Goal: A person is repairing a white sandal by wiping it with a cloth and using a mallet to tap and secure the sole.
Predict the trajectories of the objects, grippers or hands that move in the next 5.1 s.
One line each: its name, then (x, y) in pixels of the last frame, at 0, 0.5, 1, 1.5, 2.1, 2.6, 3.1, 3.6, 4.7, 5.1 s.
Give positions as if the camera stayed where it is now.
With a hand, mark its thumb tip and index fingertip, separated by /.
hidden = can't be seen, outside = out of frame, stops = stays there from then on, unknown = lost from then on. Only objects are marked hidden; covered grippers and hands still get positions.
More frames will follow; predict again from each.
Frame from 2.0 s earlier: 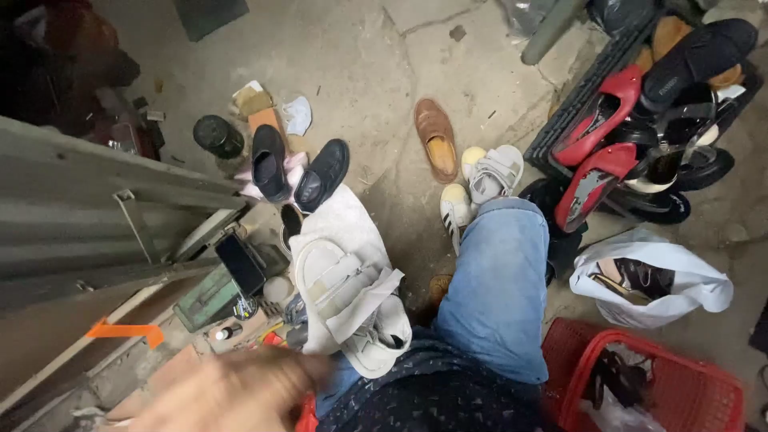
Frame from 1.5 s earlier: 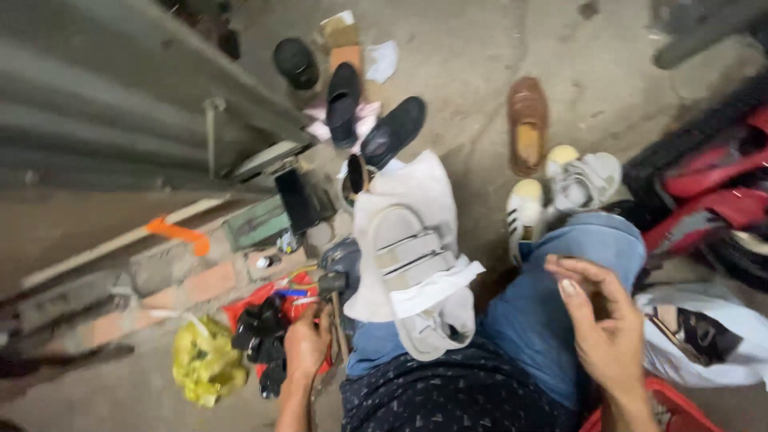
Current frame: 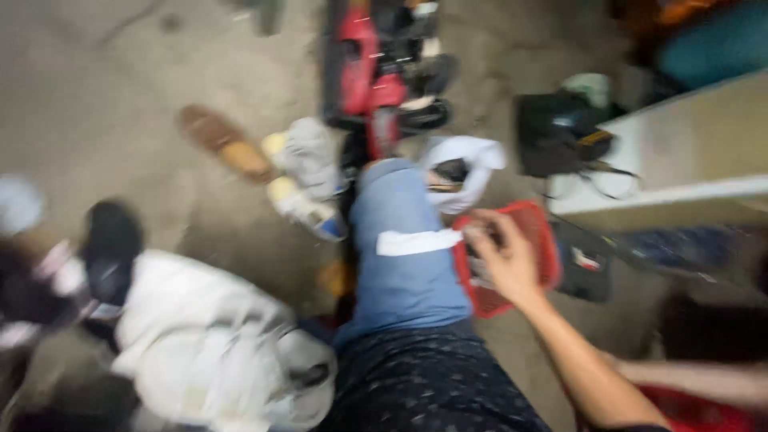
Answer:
white strap sandal: (234, 378) (234, 378) (234, 378) (234, 378) (234, 373) (231, 344) (218, 349) (251, 330) (247, 344) (252, 341)
rubber mallet with wooden handle: outside outside outside outside outside (184, 401) outside outside (153, 411) (165, 388)
small white cloth strip: (418, 242) (394, 231) stops
left hand: (296, 417)/(291, 410) outside outside outside outside outside outside outside (189, 403)/(163, 386) (191, 394)/(174, 376)
right hand: (470, 233)/(475, 213) (376, 332)/(367, 320) (347, 364)/(332, 354) (305, 388)/(277, 357) (260, 355)/(244, 391) (233, 323)/(206, 349) (227, 320)/(188, 337) (259, 331)/(256, 350) (240, 374)/(224, 340) (254, 371)/(226, 358)

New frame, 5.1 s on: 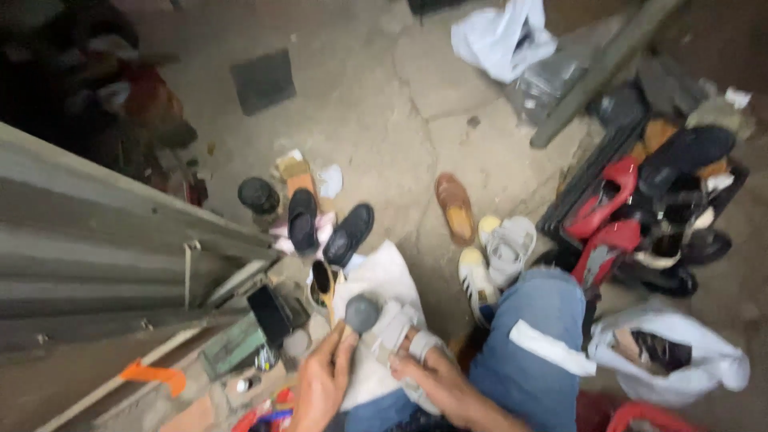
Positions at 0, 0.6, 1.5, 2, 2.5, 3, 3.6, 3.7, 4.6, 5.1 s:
white strap sandal: (398, 341) (389, 331) (388, 301) (372, 313) (379, 304) (381, 287) (380, 285) (382, 286) (392, 324) (408, 332)
rubber mallet with wooden handle: (360, 319) (356, 307) (337, 325) (305, 355) (328, 392) (347, 404) (360, 363) (343, 370) (326, 341) (324, 345)
left hand: (352, 340)/(348, 323) (351, 327)/(352, 314) (336, 348)/(347, 338) (310, 381)/(325, 393) (324, 418)/outside (338, 427)/(341, 407) (354, 389)/(353, 414) (339, 398)/(339, 426) (320, 363)/(333, 384) (314, 366)/(333, 383)
right hand: (392, 357)/(381, 336) (391, 362)/(379, 332) (388, 321)/(386, 300) (403, 296)/(387, 296) (416, 288)/(404, 300) (428, 269)/(392, 274) (423, 270)/(390, 273) (425, 269)/(390, 273) (409, 310)/(396, 319) (415, 337)/(405, 327)

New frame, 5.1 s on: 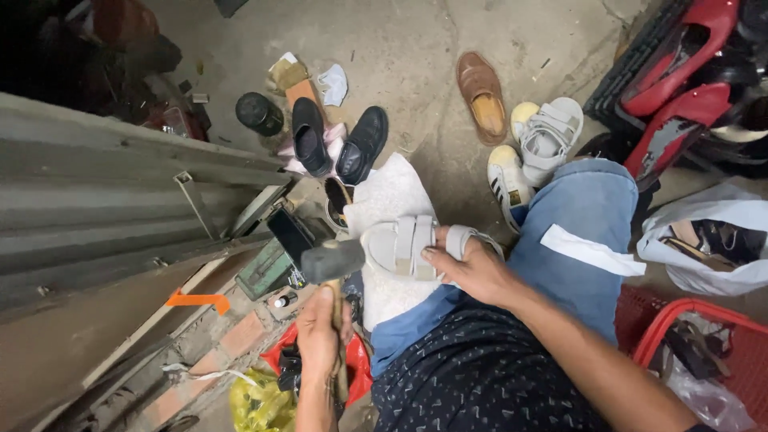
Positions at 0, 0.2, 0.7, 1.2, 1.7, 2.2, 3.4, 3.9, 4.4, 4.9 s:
white strap sandal: (420, 248) (431, 241) (425, 251) (427, 258) (408, 254) (400, 241) (430, 249) (431, 255) (417, 238) (426, 235)
rubber mallet with wooden handle: (332, 269) (328, 270) (329, 272) (295, 276) (353, 321) (344, 297) (364, 212) (373, 199) (363, 236) (388, 258)
left hand: (325, 290)/(347, 304) (324, 290)/(340, 303) (327, 302)/(337, 319) (303, 302)/(300, 295) (359, 343)/(354, 342) (351, 313)/(342, 307) (364, 231)/(367, 237) (372, 223)/(373, 217) (364, 250)/(371, 274) (384, 277)/(388, 258)
right hand: (427, 253)/(416, 243) (423, 268)/(415, 242) (425, 300)/(431, 299) (427, 279)/(425, 273) (431, 253)/(423, 255) (424, 302)/(422, 263) (448, 253)/(441, 221) (448, 258)/(442, 226) (429, 235)/(426, 210) (429, 214)/(431, 192)

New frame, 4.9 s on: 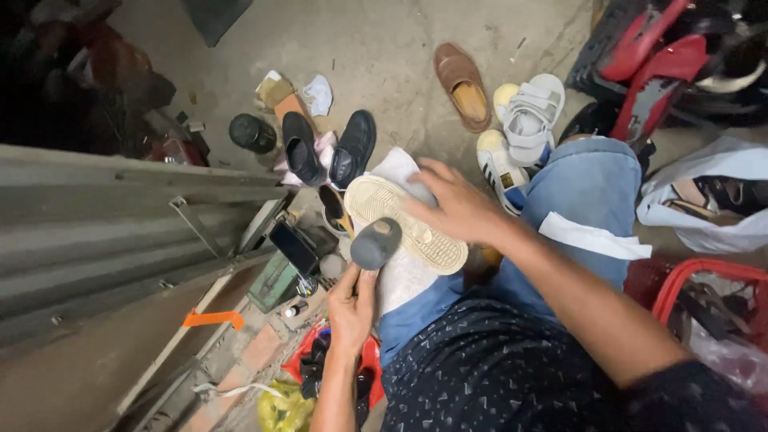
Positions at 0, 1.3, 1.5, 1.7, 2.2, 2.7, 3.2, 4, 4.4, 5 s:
white strap sandal: (406, 223) (382, 179) (377, 143) (397, 173) (416, 186) (434, 201) (402, 198) (380, 184) (385, 186) (390, 188)
rubber mallet with wooden handle: (374, 251) (349, 255) (301, 242) (313, 238) (301, 237) (343, 246) (280, 242) (321, 242) (330, 262) (382, 255)
left hand: (372, 269)/(374, 250) (348, 275)/(354, 292) (318, 266)/(328, 272) (324, 258)/(326, 290) (306, 258)/(321, 271) (348, 266)/(348, 293) (294, 265)/(306, 277) (333, 260)/(338, 291) (340, 281)/(353, 286) (381, 275)/(383, 261)
right hand: (404, 202)/(407, 182) (384, 141)/(410, 125) (384, 116)/(402, 102) (410, 152)/(428, 146) (434, 154)/(433, 146) (472, 186)/(474, 177) (444, 205)/(449, 213) (407, 213)/(425, 220) (413, 224)/(421, 237) (416, 181)/(435, 168)

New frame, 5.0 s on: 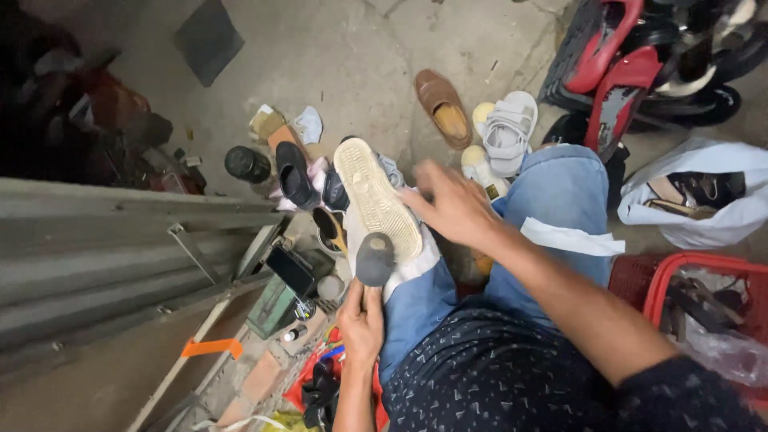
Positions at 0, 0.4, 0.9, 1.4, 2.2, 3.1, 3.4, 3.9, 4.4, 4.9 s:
white strap sandal: (377, 200) (378, 204) (386, 208) (400, 207) (387, 237) (453, 229) (559, 208) (446, 181) (372, 227) (376, 229)
rubber mallet with wooden handle: (374, 266) (355, 297) (393, 282) (392, 269) (301, 275) (317, 231) (316, 256) (348, 327) (372, 277) (340, 285)
white towel: (390, 250) (390, 250) (390, 250) (390, 250) (351, 204) (378, 212) (380, 201) (388, 260) stops
left hand: (374, 285)/(376, 272) (355, 316)/(364, 321) (389, 302)/(385, 279) (389, 291)/(395, 295) (327, 280)/(319, 307) (337, 251)/(334, 253) (328, 282)/(322, 303) (350, 350)/(349, 347) (370, 304)/(367, 329) (340, 314)/(351, 317)
right hand: (400, 192)/(418, 180) (341, 193)/(361, 132) (370, 167)/(392, 156) (392, 168)/(404, 155) (404, 261)/(407, 231) (490, 229)/(487, 203) (618, 146)/(609, 148) (515, 180)/(517, 161) (408, 261)/(404, 237) (425, 259)/(421, 234)

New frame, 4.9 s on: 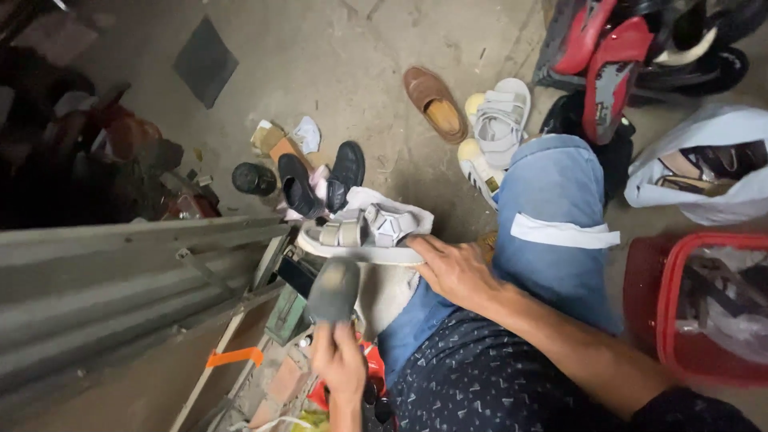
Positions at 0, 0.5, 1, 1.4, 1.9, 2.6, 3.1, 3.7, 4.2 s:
white strap sandal: (366, 240) (381, 243) (387, 244) (396, 246) (396, 230) (360, 256) (394, 246) (381, 243) (386, 240)
rubber mallet with wooden handle: (334, 298) (294, 308) (321, 285) (264, 314) (298, 291) (330, 301) (338, 317) (341, 308) (325, 285)
left hand: (335, 326)/(347, 328) (307, 330)/(318, 349) (323, 306)/(324, 283) (273, 334)/(292, 358) (307, 315)/(321, 335) (339, 324)/(339, 349) (346, 335)/(350, 357) (347, 330)/(350, 339) (331, 313)/(337, 323)
right hand: (417, 265)/(410, 240) (435, 264)/(429, 243) (432, 271)/(445, 223) (367, 265)/(355, 245) (384, 244)/(361, 232) (378, 277)/(377, 254) (433, 278)/(427, 248) (419, 269)/(418, 249) (424, 263)/(420, 244)

